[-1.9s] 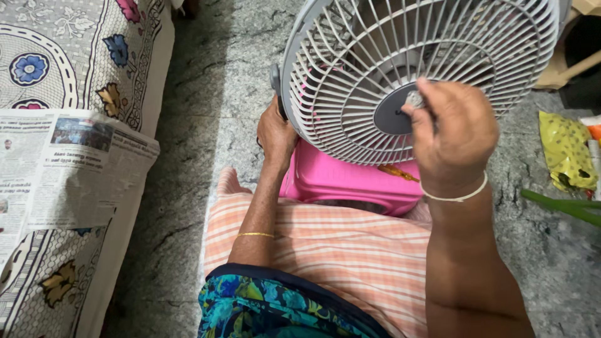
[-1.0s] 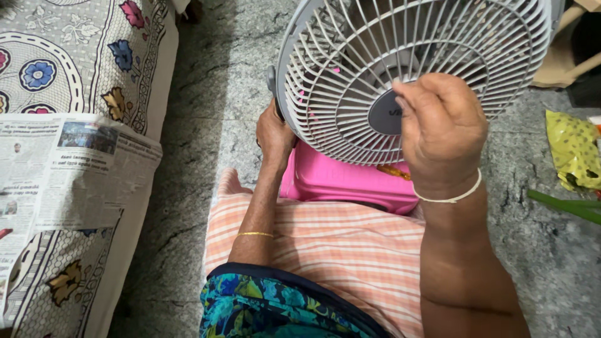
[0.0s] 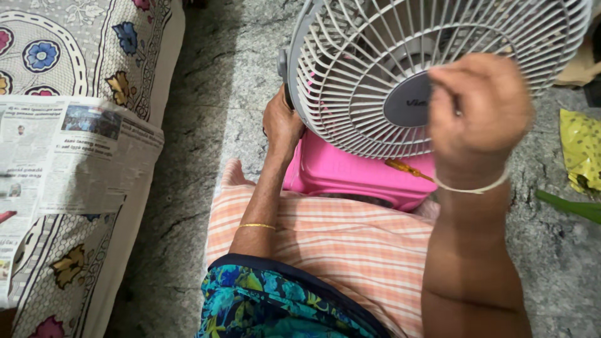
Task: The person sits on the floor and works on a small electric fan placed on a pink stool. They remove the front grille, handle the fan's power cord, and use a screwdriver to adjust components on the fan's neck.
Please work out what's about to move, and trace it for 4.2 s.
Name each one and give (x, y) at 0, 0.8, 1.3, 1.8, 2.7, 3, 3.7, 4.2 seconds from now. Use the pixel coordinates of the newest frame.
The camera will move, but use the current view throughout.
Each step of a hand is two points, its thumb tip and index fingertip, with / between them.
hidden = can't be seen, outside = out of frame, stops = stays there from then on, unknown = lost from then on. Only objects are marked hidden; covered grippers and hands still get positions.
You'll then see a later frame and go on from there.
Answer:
grey electric table fan: (432, 56) (434, 51) (438, 54) (438, 60) (430, 59) (428, 60) (425, 64) (422, 68)
small white cleaning wad: hidden hidden (473, 51) (439, 77) (451, 91) (491, 40) (486, 70) (525, 63)
left hand: (306, 95)/(301, 87) (309, 100)/(299, 85) (309, 101)/(300, 86) (309, 105)/(299, 91) (306, 107)/(299, 99) (307, 106)/(300, 102) (306, 112)/(300, 109) (309, 114)/(302, 112)
right hand: (443, 85)/(436, 80) (445, 50)/(442, 47) (470, 55)/(465, 48) (436, 69)/(459, 69) (465, 102)/(472, 94) (500, 40)/(510, 50) (496, 73)/(507, 82) (526, 65)/(548, 73)

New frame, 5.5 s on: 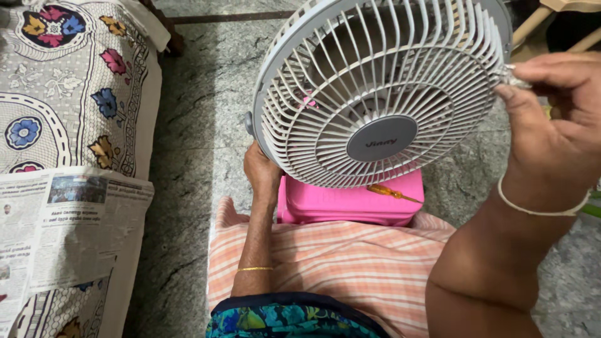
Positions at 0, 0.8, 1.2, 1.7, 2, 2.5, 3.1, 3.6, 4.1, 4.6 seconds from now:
grey electric table fan: (380, 86) (378, 88) (381, 91) (379, 93) (382, 94) (383, 92) (388, 82) (384, 75) (383, 67) (395, 58)
small white cleaning wad: (508, 77) (481, 91) (423, 121) (455, 112) (433, 119) (446, 118) (432, 88) hidden hidden hidden
left hand: (283, 143)/(277, 142) (283, 142)/(277, 141) (286, 144)/(279, 140) (284, 141)/(278, 137) (283, 141)/(278, 137) (286, 139)/(279, 137) (283, 135)/(272, 127) (285, 133)/(273, 122) (285, 134)/(276, 122) (284, 134)/(273, 114)
right hand: (494, 101)/(516, 83) (474, 103)/(485, 96) (423, 125)/(434, 129) (452, 117)/(457, 118) (427, 110)/(442, 116) (441, 115)/(461, 123) (442, 99)/(438, 89) (365, 106)/(352, 111) (259, 137)/(247, 140) (253, 111)/(234, 105)

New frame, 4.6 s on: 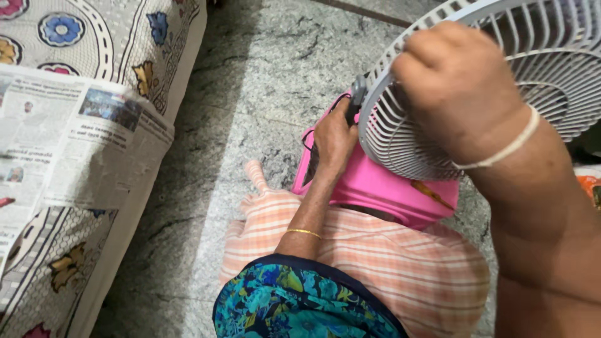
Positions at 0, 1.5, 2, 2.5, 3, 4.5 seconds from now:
grey electric table fan: (498, 80) (466, 110) (440, 131) (422, 133) (432, 129) (466, 113)
small white cleaning wad: hidden (456, 80) (451, 190) hidden hidden hidden
amber-handled screwdriver: (432, 194) (432, 194) (432, 194) (424, 200) (462, 200) (550, 152)
black power cord with plug: (308, 138) hidden hidden hidden hidden (334, 112)
left hand: (353, 120)/(350, 98) (364, 127)/(360, 110) (364, 125)/(359, 112) (362, 123)/(358, 112) (359, 122)/(355, 110) (357, 123)/(347, 103)
right hand: (415, 80)/(404, 68) (451, 85)/(442, 91) (454, 203)/(453, 195) (438, 198)/(440, 192) (459, 206)/(470, 206) (552, 138)/(528, 151)

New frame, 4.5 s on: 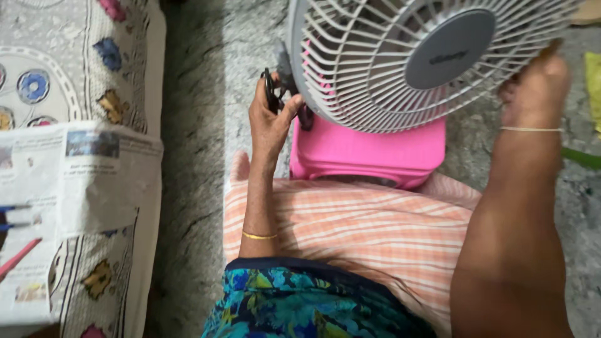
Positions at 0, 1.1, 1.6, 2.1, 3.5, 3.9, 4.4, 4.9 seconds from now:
grey electric table fan: (423, 39) (397, 56) (413, 55) (385, 58) (474, 99) (487, 116) (456, 93) (422, 70)
amber-handled screwdriver: (551, 49) hidden hidden (449, 195) (422, 229) (421, 235) hidden hidden
black power cord with plug: (272, 92) hidden (348, 161) (342, 154) (342, 15) (394, 29) hidden hidden
left hand: (302, 95)/(284, 76) (328, 174)/(329, 155) (377, 194)/(371, 176) (372, 176)/(365, 159) (367, 6)/outside (411, 39)/(425, 8) (400, 19)/(416, 1) (350, 1)/outside
right hand: (547, 31)/(519, 58) outside outside (415, 177)/(425, 163) (423, 189)/(427, 176) (433, 171)/(437, 158) (449, 149)/(455, 134) (441, 128)/(447, 111)

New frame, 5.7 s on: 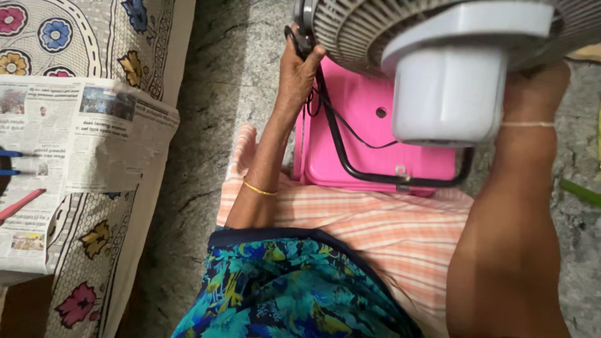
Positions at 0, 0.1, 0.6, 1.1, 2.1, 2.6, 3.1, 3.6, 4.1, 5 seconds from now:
grey electric table fan: (446, 42) (443, 53) (422, 64) (424, 59) (419, 70) (422, 65) (426, 62) (435, 51) (431, 57) (432, 58)
black power cord with plug: (310, 84) (311, 87) (308, 86) (308, 93) (310, 97) (313, 85) (323, 76) (331, 71) (329, 72) (355, 98)
left hand: (324, 45)/(313, 26) (324, 53)/(314, 35) (313, 47)/(307, 35) (330, 64)/(298, 35) (324, 89)/(305, 69) (326, 84)/(313, 71) (329, 76)/(311, 57) (337, 71)/(327, 59) (333, 75)/(323, 62) (366, 92)/(353, 76)
right hand: (525, 43)/(521, 35) (547, 37)/(530, 23) (520, 52)/(511, 39) (492, 60)/(495, 52) (503, 52)/(503, 39) (497, 52)/(502, 42) (502, 47)/(507, 39) (511, 38)/(510, 29) (499, 47)/(510, 31) (421, 139)/(427, 120)

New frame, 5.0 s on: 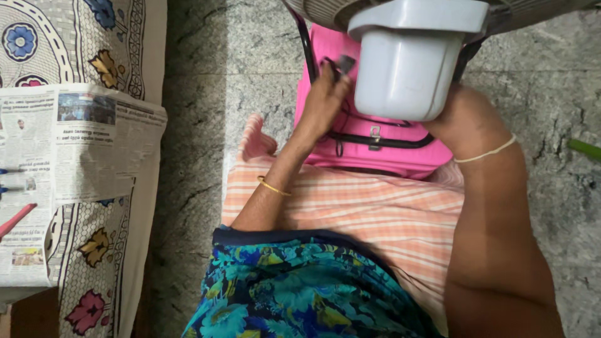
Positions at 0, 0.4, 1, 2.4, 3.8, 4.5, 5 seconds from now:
grey electric table fan: (413, 26) (414, 25) (412, 30) (422, 5) (419, 30) (425, 14) (442, 5)
small white cleaning wad: hidden hidden hidden hidden hidden (506, 60) (430, 84)
black power cord with plug: (340, 80) (320, 114) (319, 105) (330, 122) (328, 105) (322, 101) (323, 102)
left hand: (350, 72)/(336, 57) (380, 128)/(374, 107) (378, 115)/(374, 105) (355, 80)/(374, 52) (357, 86)/(381, 80) (358, 82)/(385, 77) (368, 80)/(396, 80)
right hand: (410, 116)/(415, 95) (410, 106)/(419, 87) (418, 103)/(421, 89) (560, 48)/(562, 36) (425, 91)/(433, 73) (502, 69)/(508, 56) (432, 107)/(415, 89)

